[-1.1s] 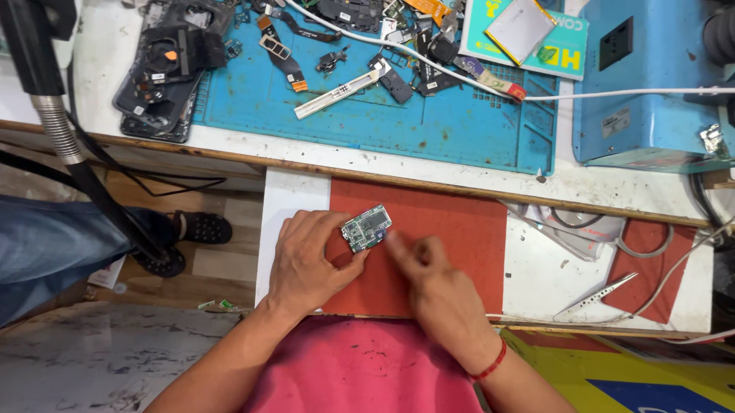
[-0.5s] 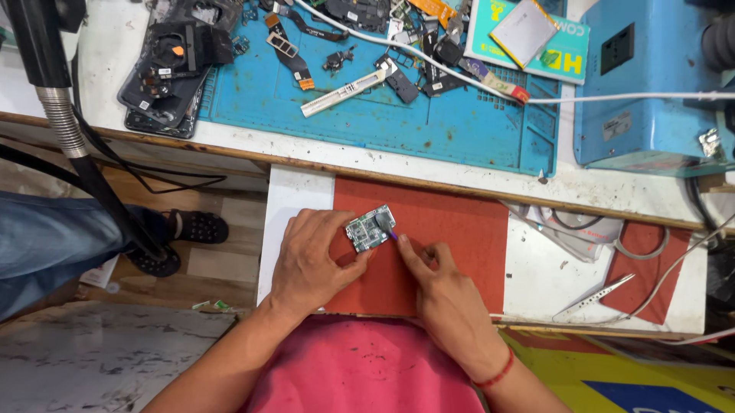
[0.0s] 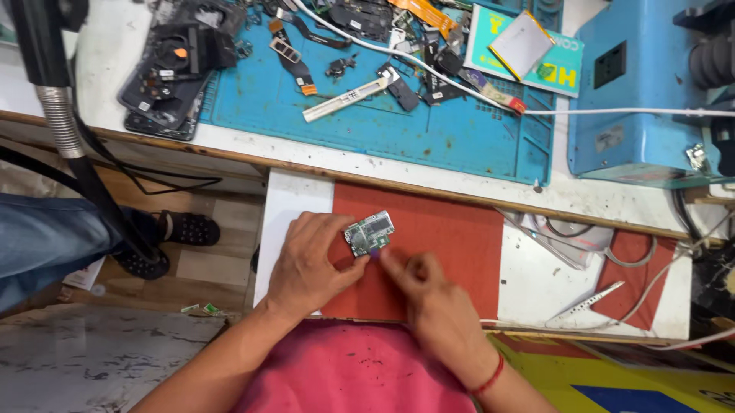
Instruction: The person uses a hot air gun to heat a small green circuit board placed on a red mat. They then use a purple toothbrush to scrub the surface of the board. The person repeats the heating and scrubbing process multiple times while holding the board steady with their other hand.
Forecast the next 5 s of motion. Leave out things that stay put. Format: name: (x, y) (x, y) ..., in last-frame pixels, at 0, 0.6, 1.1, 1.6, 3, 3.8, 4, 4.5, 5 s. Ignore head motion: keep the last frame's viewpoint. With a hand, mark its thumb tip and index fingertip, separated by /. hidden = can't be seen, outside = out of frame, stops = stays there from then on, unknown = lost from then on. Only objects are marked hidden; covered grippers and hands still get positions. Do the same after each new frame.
small green circuit board: (369, 233) (371, 226) (372, 228) (379, 226) (392, 233) (393, 229) stops
purple toothbrush: (374, 251) (386, 235) (374, 247) (375, 242) (397, 246) (406, 252) (389, 246) (382, 241) (407, 213)
left hand: (362, 252)/(351, 215) (363, 253)/(353, 216) (364, 252)/(353, 217) (368, 252)/(354, 212) (381, 256)/(379, 214) (383, 249)/(375, 215) (382, 250)/(374, 216) (382, 248)/(370, 213) (385, 254)/(373, 212)
right hand: (416, 286)/(385, 243) (425, 278)/(396, 234) (419, 287)/(386, 245) (418, 281)/(387, 241) (433, 293)/(408, 246) (437, 293)/(416, 244) (424, 288)/(401, 246) (427, 280)/(398, 238) (443, 261)/(422, 221)

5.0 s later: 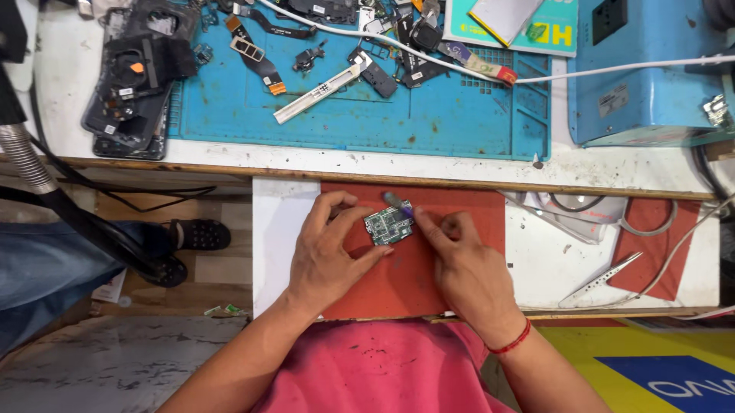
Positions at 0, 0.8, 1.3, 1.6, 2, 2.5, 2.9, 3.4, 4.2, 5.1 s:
small green circuit board: (389, 225) (394, 226) (391, 227) (389, 228) (391, 227) (392, 229) (390, 233) (392, 237) (400, 236) (400, 235)
purple toothbrush: (405, 210) (429, 218) (421, 223) (414, 220) (396, 209) (402, 234) (396, 223) (391, 249) (411, 235) (385, 234)
right hand: (447, 257)/(422, 217) (454, 267)/(434, 221) (449, 275)/(431, 226) (449, 280)/(419, 233) (439, 264)/(410, 218) (441, 269)/(409, 234) (442, 254)/(406, 224) (445, 274)/(404, 245) (453, 274)/(421, 238) (428, 281)/(399, 235)

